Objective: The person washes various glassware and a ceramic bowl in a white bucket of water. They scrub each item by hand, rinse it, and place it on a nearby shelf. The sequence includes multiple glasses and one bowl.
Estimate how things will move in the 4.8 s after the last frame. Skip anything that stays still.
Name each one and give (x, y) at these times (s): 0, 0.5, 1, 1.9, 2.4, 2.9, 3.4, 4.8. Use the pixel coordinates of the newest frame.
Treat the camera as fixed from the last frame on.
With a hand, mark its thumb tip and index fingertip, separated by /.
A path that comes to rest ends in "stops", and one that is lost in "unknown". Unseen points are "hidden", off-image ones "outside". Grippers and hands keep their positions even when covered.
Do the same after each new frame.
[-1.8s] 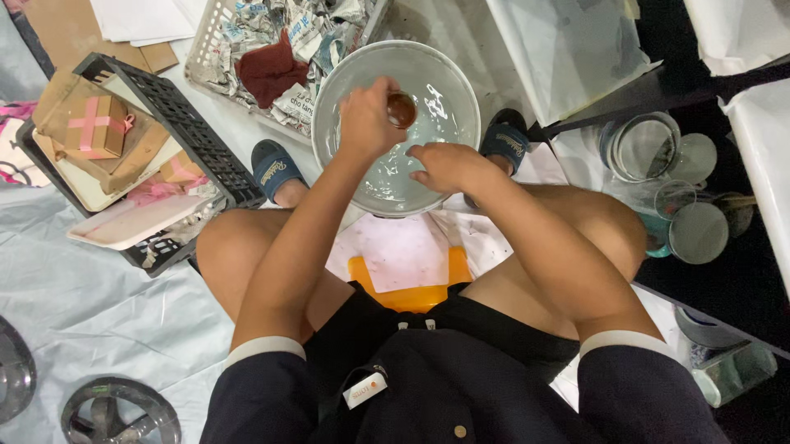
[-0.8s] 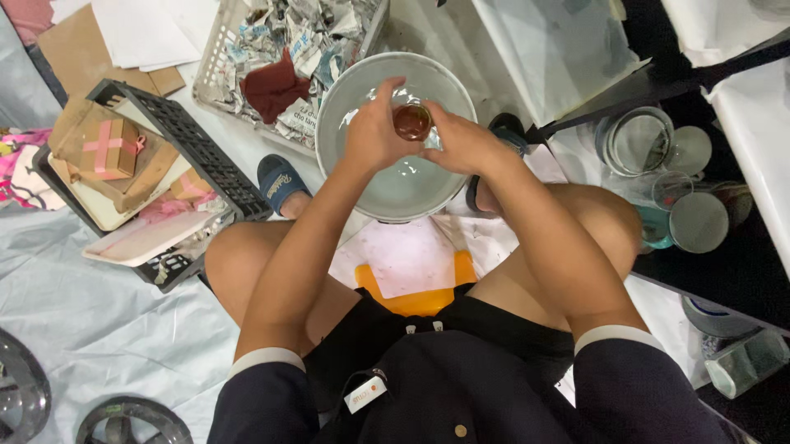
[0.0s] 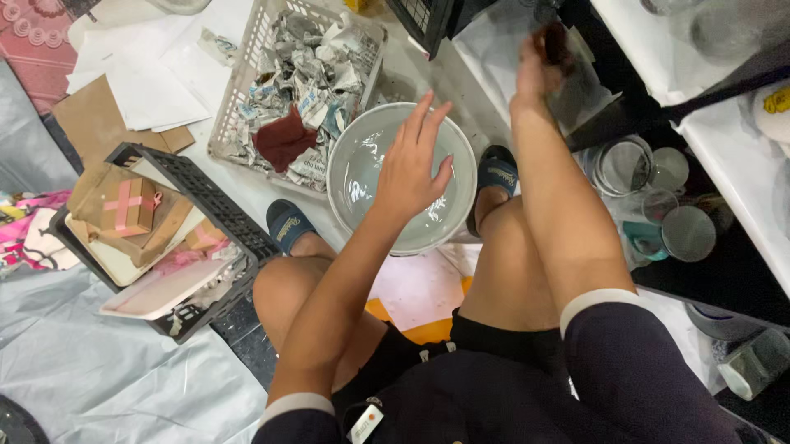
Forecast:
small brown glass cup: (554, 44) (572, 27) (565, 33) stops
small clear shot glass: hidden hidden hidden outside outside (363, 164) (379, 191) (385, 184)
left hand: (449, 159)/(445, 102) (453, 157)/(460, 103) (469, 166)/(475, 113) (458, 182)/(463, 128) (439, 159)/(429, 110) (369, 170)/(375, 144) (393, 198)/(375, 191) (392, 193)/(382, 172)
right hand: (524, 36)/(547, 42) (566, 23)/(582, 34) (509, 66)/(512, 57) outside outside (376, 185)/(372, 173) (401, 175)/(392, 154) (402, 194)/(385, 183)

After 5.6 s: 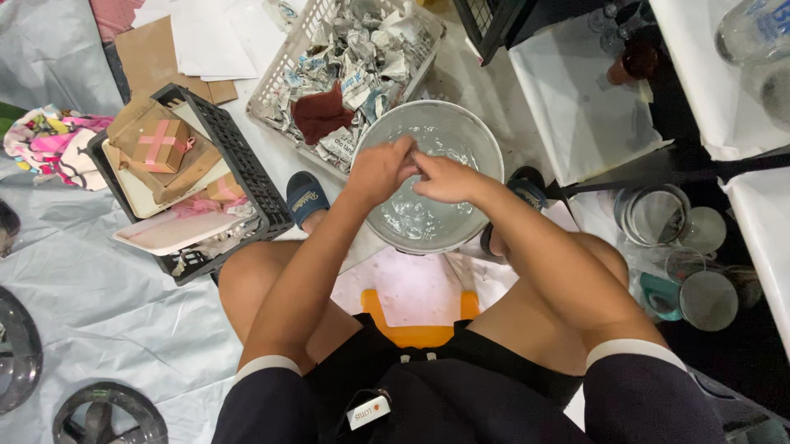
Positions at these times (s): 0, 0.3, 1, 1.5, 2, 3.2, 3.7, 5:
small clear shot glass: (411, 160) (415, 168) (424, 173) (407, 181) (393, 206) (430, 162) (412, 175) (422, 180)
left hand: (416, 168)/(409, 146) (417, 178)/(419, 155) (423, 183)/(422, 162) (413, 195)/(398, 181) (401, 208)/(393, 196) (435, 173)/(429, 150) (417, 190)/(413, 160) (426, 195)/(428, 166)
right hand: (415, 188)/(410, 165) (434, 199)/(426, 176) (429, 195)/(415, 180) (440, 179)/(431, 161) (437, 181)/(427, 162) (448, 176)/(433, 164) (426, 180)/(419, 175) (441, 180)/(423, 176)

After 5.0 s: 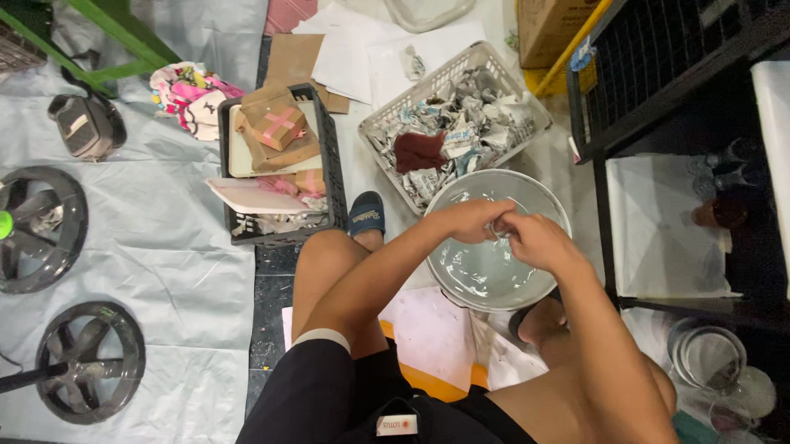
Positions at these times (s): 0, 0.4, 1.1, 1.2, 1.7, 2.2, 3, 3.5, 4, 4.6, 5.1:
small clear shot glass: (499, 228) (505, 215) (469, 252) (461, 251) (463, 249) (508, 224) (492, 212) (513, 206) (515, 210) (474, 239) (444, 244)
left hand: (496, 242)/(509, 219) (509, 228)/(506, 204) (473, 260)/(467, 245) (461, 257)/(456, 247) (462, 255)/(469, 248) (511, 237)/(513, 216) (489, 232)/(493, 211) (517, 221)/(507, 200) (517, 224)/(511, 199) (482, 252)/(470, 230) (448, 254)/(445, 243)
right hand: (517, 234)/(501, 225) (514, 220)/(504, 216) (511, 237)/(497, 230) (511, 237)/(498, 228) (515, 237)/(508, 223) (524, 224)/(513, 216) (507, 238)/(494, 220) (528, 225)/(516, 208) (539, 227)/(536, 208) (521, 231)/(520, 209) (528, 241)/(524, 222)

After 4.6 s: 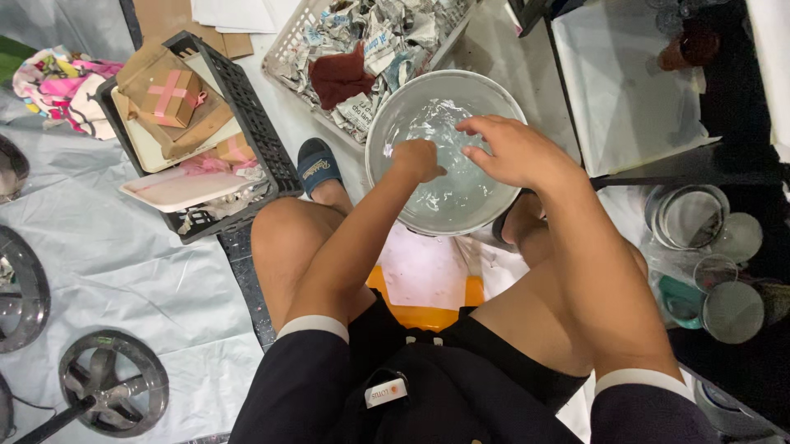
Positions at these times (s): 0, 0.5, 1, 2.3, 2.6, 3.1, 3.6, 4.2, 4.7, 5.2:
small clear shot glass: (432, 165) (406, 178) (467, 144) (447, 135) (448, 131) (425, 156) (417, 144) (469, 130) hidden hidden
left hand: (445, 177)/(426, 157) (413, 187)/(408, 176) (464, 161)/(465, 137) (444, 149)/(434, 129) (449, 144)/(437, 123) (425, 162)/(424, 154) (423, 152)/(418, 137) (471, 145)/(461, 127) (666, 106)/(673, 72) (660, 114)/(675, 86)
right hand: (467, 154)/(461, 127) (479, 160)/(471, 139) (491, 146)/(476, 126) (458, 151)/(440, 140) (474, 143)/(451, 131) (478, 152)/(463, 133) (485, 158)/(477, 135) (514, 135)/(508, 113) (589, 134)/(590, 120) (604, 134)/(609, 116)

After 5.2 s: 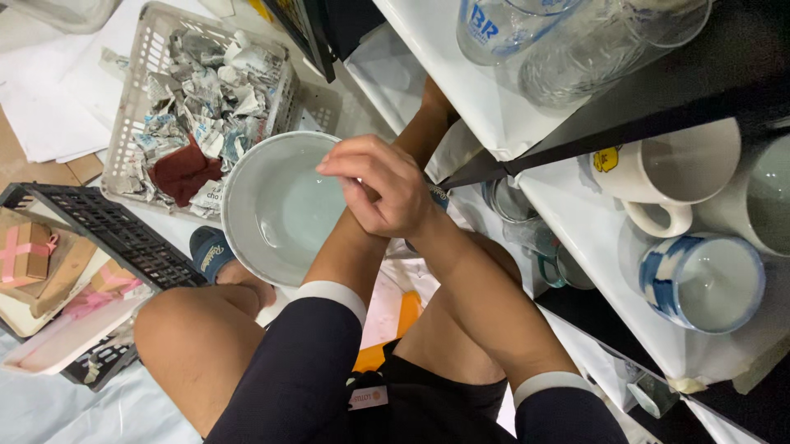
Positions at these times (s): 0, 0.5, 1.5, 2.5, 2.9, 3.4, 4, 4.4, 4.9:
tall clear glass with blue logo: (506, 27) (506, 27) (339, 102) (304, 193) (326, 215) (315, 195) (280, 187) (301, 180) (302, 184)
left hand: (479, 94)/(478, 65) (445, 106)/(446, 80) (319, 150)/(275, 145) (318, 206)/(289, 190) (344, 234)/(317, 217) (330, 215)/(296, 180) (297, 212)/(270, 162) (304, 203)/(285, 167) (304, 216)/(282, 174)
right hand: (351, 174)/(329, 166) (350, 172)/(336, 156) (357, 203)/(414, 174) (295, 220)/(284, 186) (321, 206)/(313, 174) (322, 208)/(313, 177) (310, 213)/(280, 200) (319, 223)/(306, 211) (318, 215)/(301, 204)

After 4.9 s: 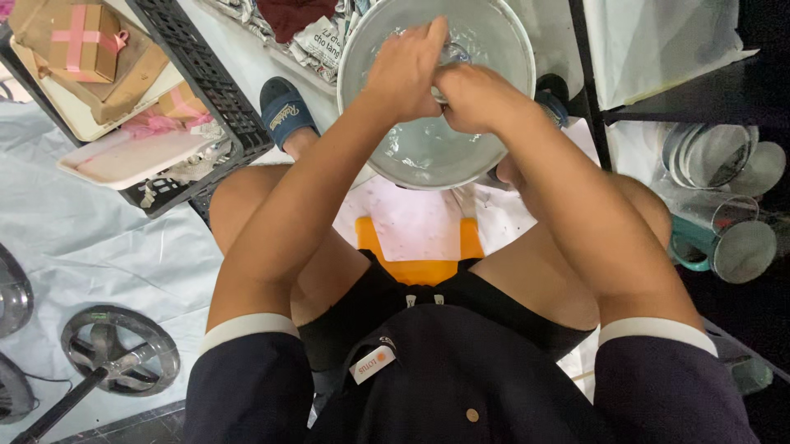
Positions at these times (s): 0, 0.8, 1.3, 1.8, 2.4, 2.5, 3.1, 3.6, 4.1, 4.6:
tall clear glass with blue logo: (449, 62) (419, 91) (415, 117) (411, 114) (458, 77) (449, 72) (447, 74) (444, 67) (452, 68) (450, 76)
left hand: (436, 103)/(441, 39) (409, 122)/(405, 54) (414, 144)/(396, 115) (421, 130)/(425, 110) (444, 108)/(452, 47) (443, 107)/(448, 44) (433, 115)/(435, 57) (438, 107)/(436, 45) (434, 113)/(435, 55) (431, 115)/(438, 58)
right hand: (454, 107)/(437, 88) (468, 96)/(457, 66) (472, 105)/(460, 77) (482, 106)/(468, 78) (489, 97)/(468, 83) (478, 98)/(454, 77) (451, 123)/(435, 99) (459, 113)/(443, 101) (472, 118)/(439, 98) (457, 131)/(434, 113)

